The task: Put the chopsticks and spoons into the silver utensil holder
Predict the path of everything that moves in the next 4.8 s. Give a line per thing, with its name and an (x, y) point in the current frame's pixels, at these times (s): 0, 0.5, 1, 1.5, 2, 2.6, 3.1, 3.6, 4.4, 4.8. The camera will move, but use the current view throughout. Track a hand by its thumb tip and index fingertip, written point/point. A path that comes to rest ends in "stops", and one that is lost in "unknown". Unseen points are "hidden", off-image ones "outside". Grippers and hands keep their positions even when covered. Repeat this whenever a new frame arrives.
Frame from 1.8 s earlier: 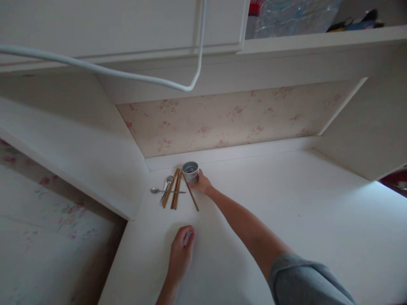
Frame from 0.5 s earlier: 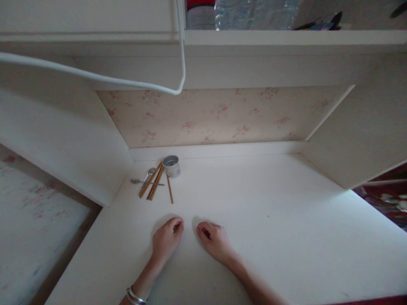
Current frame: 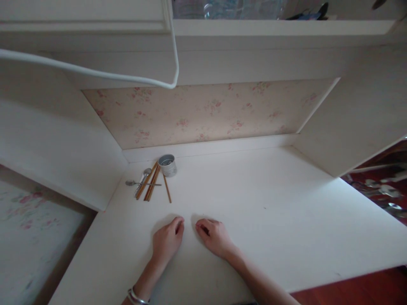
silver utensil holder: (167, 165) (167, 165) (167, 165) (167, 165) (167, 165) (166, 165) (194, 181) (214, 199) stops
wooden chopstick: (167, 188) (167, 188) (167, 188) (167, 188) (171, 217) (173, 215) stops
wooden chopstick: (151, 182) (151, 182) (151, 182) (157, 176) (162, 199) (161, 197) (161, 197) (163, 210) (167, 214) (167, 214)
wooden chopstick: (147, 180) (147, 180) (147, 180) (152, 171) (152, 182) (152, 182) (152, 182) (156, 180) (154, 202) (154, 204)
wooden chopstick: (144, 185) hidden hidden hidden (151, 188) (149, 188) (149, 188) (151, 188) (154, 209) (154, 209)
long-handled metal spoon: (141, 184) (141, 184) (141, 184) (142, 185) (143, 211) (140, 212) (140, 211) (137, 214) (150, 216) (147, 216)
short metal spoon: (144, 178) (144, 178) (144, 178) (149, 176) (153, 202) (151, 201) (152, 201) (152, 198) (151, 203) (151, 203)
white ceramic spoon: (141, 180) (141, 180) (141, 180) (145, 178) (145, 202) stops
left hand: (181, 224)/(183, 222) (181, 225)/(184, 223) (161, 184)/(158, 178) (165, 186)/(163, 180) (170, 215)/(169, 204) (168, 216)/(166, 206) (170, 214)/(167, 205) (168, 200)/(165, 194) (170, 236)/(169, 224) (161, 227)/(161, 222)
right hand: (200, 227)/(196, 229) (197, 227)/(194, 229) (198, 225)/(195, 228) (197, 224)/(195, 226) (192, 218)/(191, 221) (165, 172)/(166, 167) (199, 187)/(198, 184) (220, 210)/(217, 205) (220, 217)/(219, 203) (202, 229)/(200, 232)

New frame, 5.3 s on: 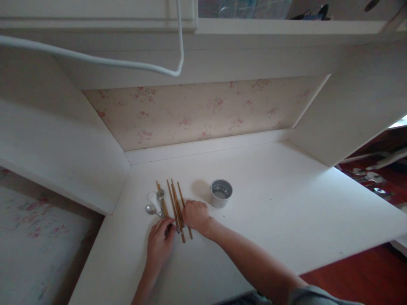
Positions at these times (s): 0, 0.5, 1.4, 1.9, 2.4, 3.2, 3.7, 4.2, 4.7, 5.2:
silver utensil holder: (221, 193) (221, 193) (221, 193) (221, 193) (215, 193) (207, 193) stops
wooden chopstick: (184, 208) (199, 221) (227, 175) (212, 174) stops
wooden chopstick: hidden (172, 203) (172, 203) (173, 201) (174, 200) (177, 200) (175, 198) (173, 193) (191, 158) (206, 172)
left hand: (174, 225)/(174, 220) (175, 224)/(176, 223) (177, 223)/(177, 222) (179, 211)/(175, 215) (179, 208)/(175, 215) (177, 206)/(176, 212) (176, 203)/(173, 205) (174, 190)/(174, 195) (195, 162)/(194, 164) (206, 179)/(204, 176)
right hand: (187, 209)/(189, 208) (201, 222)/(197, 223) (226, 179)/(222, 181) (220, 202)/(228, 178) unknown

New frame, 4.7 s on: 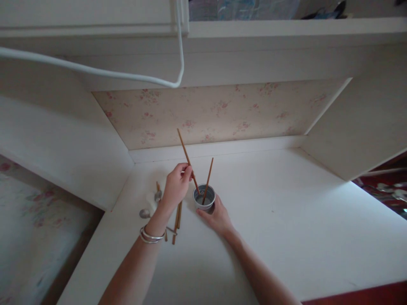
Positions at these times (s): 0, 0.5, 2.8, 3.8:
silver utensil holder: (204, 198) (206, 200) (202, 206) (204, 206)
wooden chopstick: (188, 162) (203, 177) hidden hidden
wooden chopstick: (177, 215) hidden (201, 167) hidden
left hand: (191, 168)/(191, 169) (202, 185)/(201, 181) (211, 219)/(203, 197) unknown
right hand: (200, 211)/(207, 191) (200, 212)/(207, 191) (196, 175)/(196, 169) (207, 202)/(210, 183)

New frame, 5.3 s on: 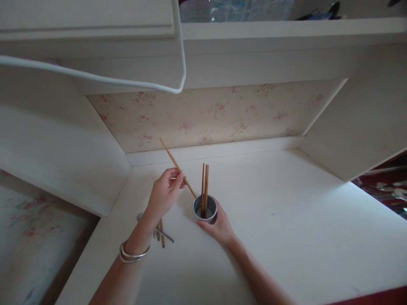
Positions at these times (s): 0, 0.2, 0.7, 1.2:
wooden chopstick: (178, 169) (192, 183) (200, 188) (207, 190)
left hand: (184, 176)/(182, 175) (194, 187)/(195, 186) (201, 203)/(202, 192) (202, 212)/(199, 193)

